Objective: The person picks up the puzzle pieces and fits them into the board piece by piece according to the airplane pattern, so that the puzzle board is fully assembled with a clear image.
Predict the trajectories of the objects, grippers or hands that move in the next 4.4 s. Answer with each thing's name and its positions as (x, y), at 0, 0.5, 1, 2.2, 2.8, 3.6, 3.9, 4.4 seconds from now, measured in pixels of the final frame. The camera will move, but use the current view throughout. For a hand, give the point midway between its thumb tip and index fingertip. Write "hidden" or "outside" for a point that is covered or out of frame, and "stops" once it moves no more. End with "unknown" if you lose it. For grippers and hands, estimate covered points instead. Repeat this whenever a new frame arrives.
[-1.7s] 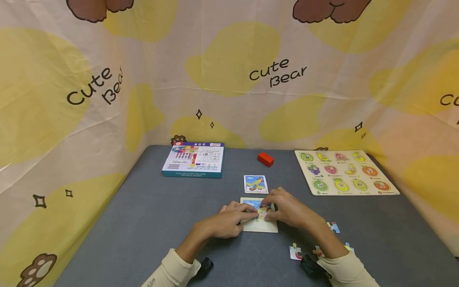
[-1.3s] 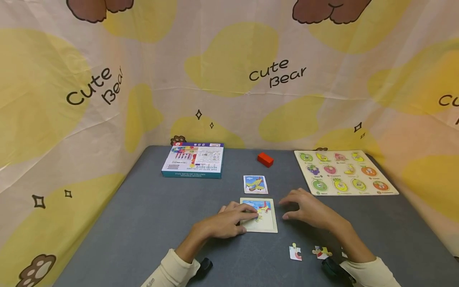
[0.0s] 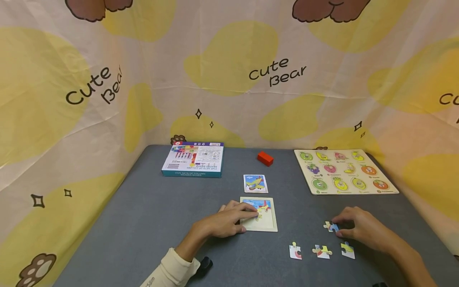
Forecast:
blue jigsaw piece with yellow tabs: (332, 227) (332, 227) (332, 227) (291, 212) (270, 213) (265, 214) stops
right hand: (331, 231) (331, 231) (332, 231) (290, 216) (270, 215) (263, 216) stops

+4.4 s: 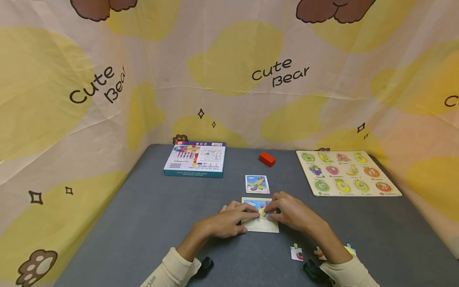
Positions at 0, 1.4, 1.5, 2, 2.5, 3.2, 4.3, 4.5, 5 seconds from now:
white corner jigsaw piece with red patch: (297, 253) (297, 253) (297, 253) (297, 253) (297, 253) (295, 252) (264, 225) (259, 223) (250, 222)
right hand: (264, 217) (276, 226) (279, 231) (293, 253) (296, 259) (294, 258) (265, 227) (260, 225) (251, 224)

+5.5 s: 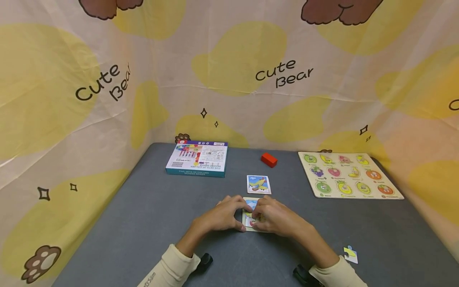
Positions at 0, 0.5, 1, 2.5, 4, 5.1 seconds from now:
red, yellow and white edge jigsaw piece: (323, 256) (323, 256) (323, 256) (323, 256) (325, 255) (318, 245)
right hand: (250, 224) (248, 224) (248, 224) (306, 240) (325, 259) (318, 249)

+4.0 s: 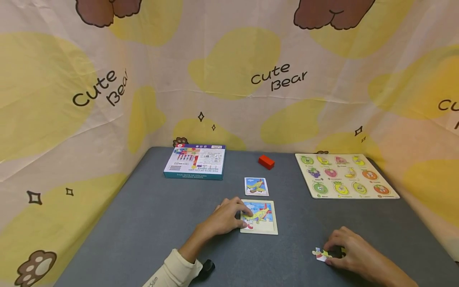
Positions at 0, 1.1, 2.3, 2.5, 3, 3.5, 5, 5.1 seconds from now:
red, yellow and white edge jigsaw piece: (322, 255) (315, 245) (269, 226) (264, 225) (258, 224) stops
right hand: (322, 260) (315, 250) (270, 229) (266, 229) (260, 227) (259, 227) (260, 222) (261, 223)

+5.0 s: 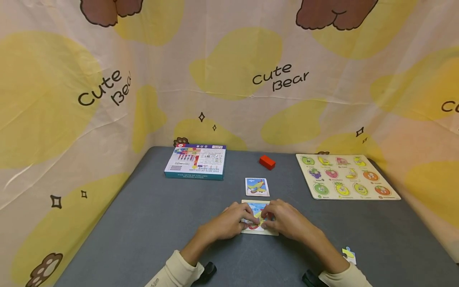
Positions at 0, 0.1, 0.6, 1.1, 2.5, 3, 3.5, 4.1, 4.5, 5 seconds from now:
yellow and white corner jigsaw piece with blue tab: (349, 255) (349, 255) (349, 255) (349, 255) (348, 255) (346, 252) (327, 242) (292, 231) (277, 227) (270, 225)
right hand: (261, 223) (262, 224) (288, 230) (327, 241) (350, 259) (349, 258) (327, 246) (292, 235) (277, 230) (270, 227)

